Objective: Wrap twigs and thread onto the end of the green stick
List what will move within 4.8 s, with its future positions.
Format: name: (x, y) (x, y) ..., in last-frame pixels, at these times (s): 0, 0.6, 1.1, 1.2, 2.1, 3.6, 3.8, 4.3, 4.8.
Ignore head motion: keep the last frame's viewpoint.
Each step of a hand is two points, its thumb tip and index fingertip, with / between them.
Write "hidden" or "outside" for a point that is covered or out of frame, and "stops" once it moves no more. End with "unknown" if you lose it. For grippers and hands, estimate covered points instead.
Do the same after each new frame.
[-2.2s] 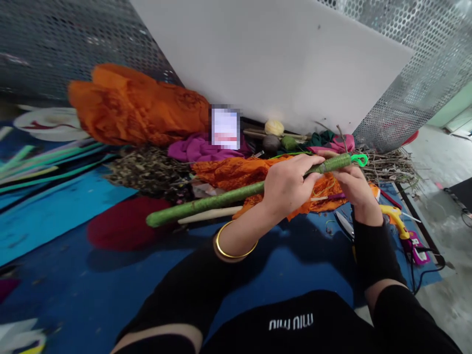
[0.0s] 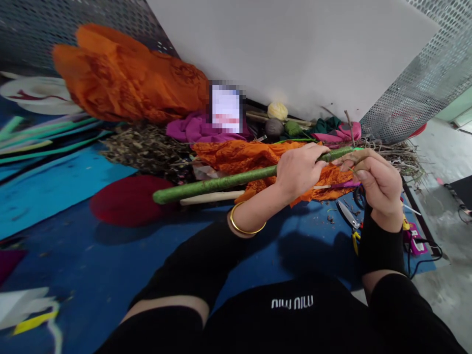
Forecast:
small bundle of brown twine: (357, 157) (352, 144) (342, 148) (342, 149) (379, 147) (346, 168) (346, 169) (343, 175) (377, 159)
left hand: (320, 161)/(329, 152) (322, 167)/(332, 159) (323, 172)/(334, 162) (322, 171)/(332, 162) (319, 159)/(328, 147) (320, 154)/(327, 140) (321, 156)/(326, 135) (321, 157)/(328, 147) (320, 160)/(327, 152)
right hand: (359, 171)/(349, 186) (350, 153)/(344, 168) (338, 155)/(339, 168) (339, 154)/(340, 168) (383, 137)/(382, 148) (362, 150)/(350, 172) (358, 153)/(349, 175) (351, 163)/(340, 181) (381, 162)/(369, 182)

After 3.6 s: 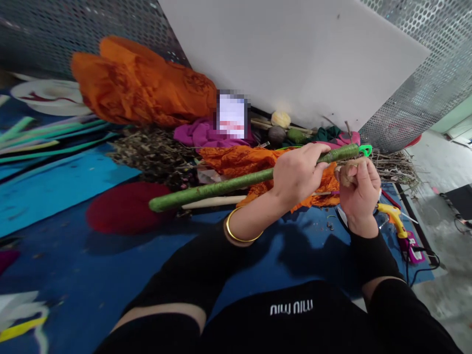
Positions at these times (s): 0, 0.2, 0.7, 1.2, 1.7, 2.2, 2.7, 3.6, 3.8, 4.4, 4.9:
green yarn-wrapped stick with loop end: (260, 176) (263, 176) (263, 177) (261, 179) (259, 184) (258, 190) (262, 185) (264, 177) (261, 176) stops
small bundle of brown twine: (347, 175) (347, 176) (344, 182) (376, 167) (356, 158) (339, 156) (373, 155) (342, 172) (363, 161) (347, 180) (372, 164)
left hand: (322, 162)/(328, 149) (323, 163)/(327, 144) (322, 165)/(329, 155) (321, 167)/(327, 160) (323, 175)/(330, 168) (321, 180)/(327, 168) (323, 176)/(330, 167) (321, 165)/(329, 153) (321, 161)/(328, 151) (320, 164)/(328, 155) (320, 164)/(326, 155)
right hand: (362, 159)/(350, 179) (358, 162)/(350, 182) (352, 171)/(341, 187) (380, 170)/(368, 189) (356, 169)/(347, 183) (334, 163)/(336, 175) (379, 145)/(379, 158) (327, 173)/(331, 181) (356, 173)/(343, 184) (353, 161)/(354, 191) (361, 175)/(349, 185)

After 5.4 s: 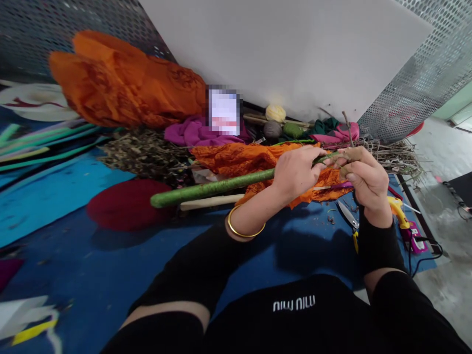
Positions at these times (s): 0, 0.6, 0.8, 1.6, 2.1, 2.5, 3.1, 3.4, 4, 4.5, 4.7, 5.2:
small bundle of brown twine: (350, 155) (343, 144) (341, 144) (368, 146) (334, 167) (346, 155) (344, 170) (350, 164) (352, 164) (379, 149) (369, 154) (342, 149)
left hand: (320, 162)/(325, 158) (321, 172)/(328, 160) (322, 172)/(328, 166) (322, 166)/(330, 154) (317, 156)/(325, 145) (316, 155)/(325, 146) (317, 157)/(326, 148) (319, 158)/(324, 148) (319, 158)/(325, 148) (318, 162)/(324, 152) (317, 161)/(323, 151) (320, 174)/(328, 167)
right hand: (347, 175)/(337, 183) (338, 156)/(335, 170) (335, 157)/(331, 170) (369, 135)/(369, 147) (325, 164)/(327, 169) (359, 152)/(344, 168) (352, 148)/(348, 170) (359, 143)/(353, 168) (360, 148)/(353, 171) (380, 144)/(370, 163) (376, 154)/(366, 173) (339, 156)/(334, 166)

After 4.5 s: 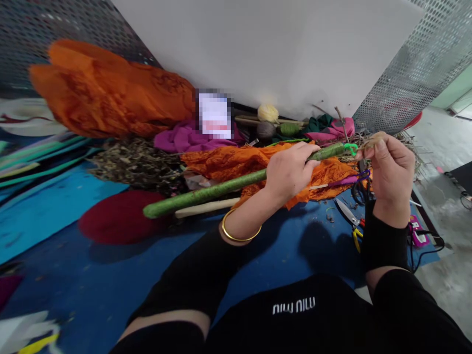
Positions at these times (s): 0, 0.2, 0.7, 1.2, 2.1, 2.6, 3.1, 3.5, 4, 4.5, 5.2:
green yarn-wrapped stick with loop end: (251, 178) (250, 178) (249, 186) (255, 195) (252, 182) (243, 176) (247, 180) (246, 181) (245, 178) stops
small bundle of brown twine: (372, 144) (362, 149) (336, 146) (331, 157) (343, 164) (355, 147) (338, 167) (330, 170) (339, 151) (352, 153) (339, 152)
left hand: (313, 161)/(319, 149) (312, 159)/(318, 149) (316, 173)/(324, 164) (319, 180)/(324, 172) (317, 163)/(326, 149) (307, 148)/(316, 134) (313, 155)/(318, 142) (312, 156)/(321, 143) (311, 154)/(319, 139) (308, 153)/(318, 136) (308, 150)/(317, 133)
right hand: (373, 138)/(364, 158) (370, 150)/(361, 169) (333, 153)/(329, 163) (329, 156)/(336, 167) (328, 165)/(337, 170) (348, 160)/(337, 168) (348, 144)/(346, 172) (335, 149)/(335, 177) (340, 154)/(335, 178) (342, 162)/(345, 156) (335, 149)/(329, 152)

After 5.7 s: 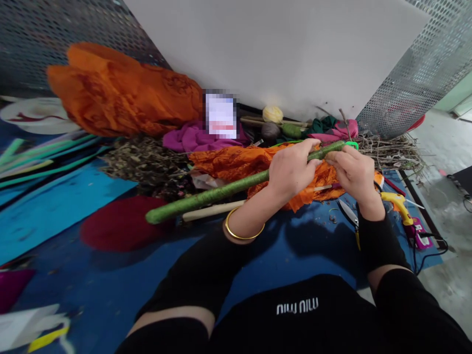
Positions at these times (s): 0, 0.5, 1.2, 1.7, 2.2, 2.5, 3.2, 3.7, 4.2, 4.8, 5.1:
green yarn-wrapped stick with loop end: (252, 180) (258, 189) (266, 195) (264, 182) (255, 174) (255, 174) (258, 177) (257, 180) (258, 182) (261, 188) (264, 192)
small bundle of brown twine: (331, 159) (336, 153) (338, 164) (358, 162) (357, 155) (350, 151) (342, 169) (367, 151) (355, 150) (341, 151) (332, 161)
left hand: (313, 160)/(319, 145) (319, 172)/(326, 164) (325, 183)/(332, 175) (322, 165)/(329, 153) (315, 150)/(323, 136) (316, 150)/(324, 136) (317, 157)/(323, 147) (318, 161)/(323, 151) (319, 164)/(325, 156) (321, 175)/(327, 168) (325, 183)/(330, 178)
right hand: (330, 157)/(320, 160) (330, 154)/(326, 158) (328, 167)/(335, 172) (349, 148)/(346, 150) (348, 166)/(332, 172) (366, 147)/(342, 166) (351, 149)/(336, 173) (367, 150)/(350, 166) (359, 158)/(347, 173) (329, 159)/(334, 167) (328, 157)/(331, 167)

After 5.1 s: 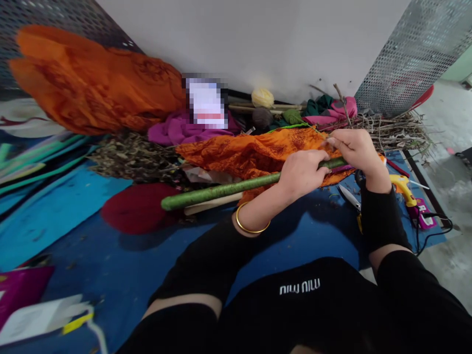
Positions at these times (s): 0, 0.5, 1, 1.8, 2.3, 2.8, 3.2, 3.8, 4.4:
green yarn-wrapped stick with loop end: (261, 181) (262, 180) (244, 163) (239, 164) (240, 163) (239, 163) (240, 163) (244, 166) (248, 168)
small bundle of brown twine: (330, 144) (343, 135) (337, 147) (334, 133) (361, 119) (348, 129) (315, 148) (336, 142) (329, 153)
left hand: (323, 168)/(329, 163) (323, 165)/(330, 157) (303, 134)/(310, 120) (300, 134)/(306, 119) (301, 138)/(306, 123) (300, 135)/(306, 120) (300, 134)/(308, 119) (308, 137)/(312, 115) (311, 143)/(318, 130)
right hand: (324, 139)/(329, 151) (341, 120)/(344, 142) (323, 148)/(335, 163) (333, 125)/(335, 125) (367, 106)/(365, 115) (340, 127)/(344, 131) (307, 144)/(310, 142) (347, 118)/(340, 147) (331, 135)/(326, 158)

